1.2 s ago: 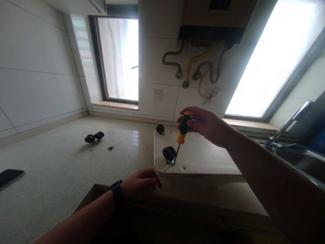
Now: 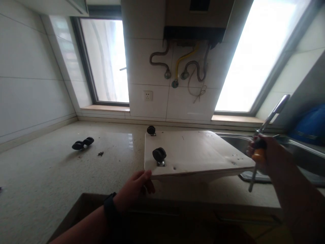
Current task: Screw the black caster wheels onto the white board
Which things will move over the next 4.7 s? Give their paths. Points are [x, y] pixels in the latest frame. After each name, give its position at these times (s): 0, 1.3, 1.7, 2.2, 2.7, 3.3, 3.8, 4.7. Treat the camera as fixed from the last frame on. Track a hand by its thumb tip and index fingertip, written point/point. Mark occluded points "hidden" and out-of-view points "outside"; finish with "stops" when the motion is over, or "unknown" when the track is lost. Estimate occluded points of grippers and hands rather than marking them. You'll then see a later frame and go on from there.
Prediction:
orange and black screwdriver: hidden [273, 207] [257, 191] [230, 164] [199, 133] [168, 134] [160, 132] [162, 130]
white board: [193, 152] [199, 154] [203, 154] [195, 155] [193, 154] [192, 153] [192, 155] [189, 152]
left hand: [152, 170]/[153, 182] [149, 164]/[151, 154] [150, 162]/[151, 154] [139, 152]/[136, 150] [146, 163]/[138, 160] [146, 163]/[138, 160] [146, 164]/[139, 161] [177, 144]/[167, 139]

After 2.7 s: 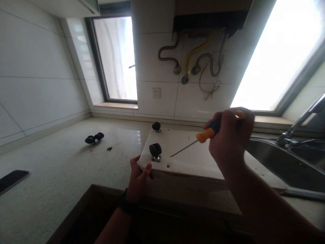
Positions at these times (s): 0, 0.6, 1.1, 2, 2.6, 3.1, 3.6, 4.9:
orange and black screwdriver: [208, 133] [173, 133] [164, 131] [167, 129] [161, 128] [161, 127] [167, 123] [166, 128]
white board: [201, 156] [198, 155] [199, 157] [194, 154] stops
left hand: [150, 162]/[143, 158] [150, 162]/[143, 158] [150, 162]/[143, 158] [182, 144]/[172, 138] [173, 139]/[165, 138] [176, 139]/[162, 138] [179, 130]/[172, 132] [179, 136]/[167, 138]
right hand: [226, 111]/[233, 114] [173, 116]/[178, 114] [159, 120]/[163, 113] [163, 123]/[162, 114] [153, 127]/[159, 117] [155, 123]/[151, 106] [168, 118]/[164, 100] [163, 123]/[162, 109]

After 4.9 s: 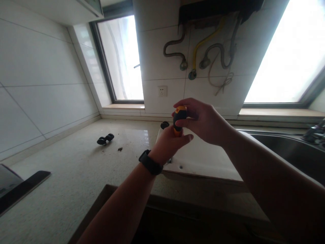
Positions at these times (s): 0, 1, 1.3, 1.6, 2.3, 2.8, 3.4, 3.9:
orange and black screwdriver: [178, 127] [177, 126] [178, 130] [177, 130] [181, 131] [176, 138] [189, 131] [185, 133]
white board: [214, 157] [214, 157] [214, 157] [216, 156] [220, 156] [221, 157] stops
left hand: [194, 136]/[180, 138] [195, 136]/[181, 136] [165, 136]/[162, 131] unknown
right hand: [175, 123]/[174, 108] [173, 119]/[169, 107] [177, 121]/[172, 109] [176, 121]/[176, 114] [178, 113]/[177, 114] [165, 105]/[175, 120] [189, 98]/[191, 111] [185, 101]/[187, 113]

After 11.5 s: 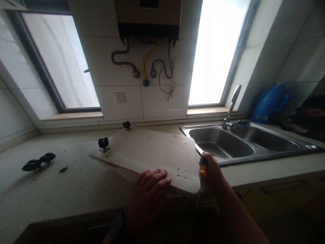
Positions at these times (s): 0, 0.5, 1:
white board: [155, 155] [148, 159] [143, 160]
left hand: [161, 193]/[171, 182] [133, 185]/[140, 187] [119, 172]/[111, 162]

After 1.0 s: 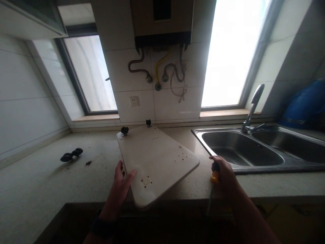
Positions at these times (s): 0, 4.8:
white board: [155, 159] [123, 151]
black caster wheel: [67, 157] [119, 161]
left hand: [134, 168]/[127, 159] [119, 167]/[123, 154]

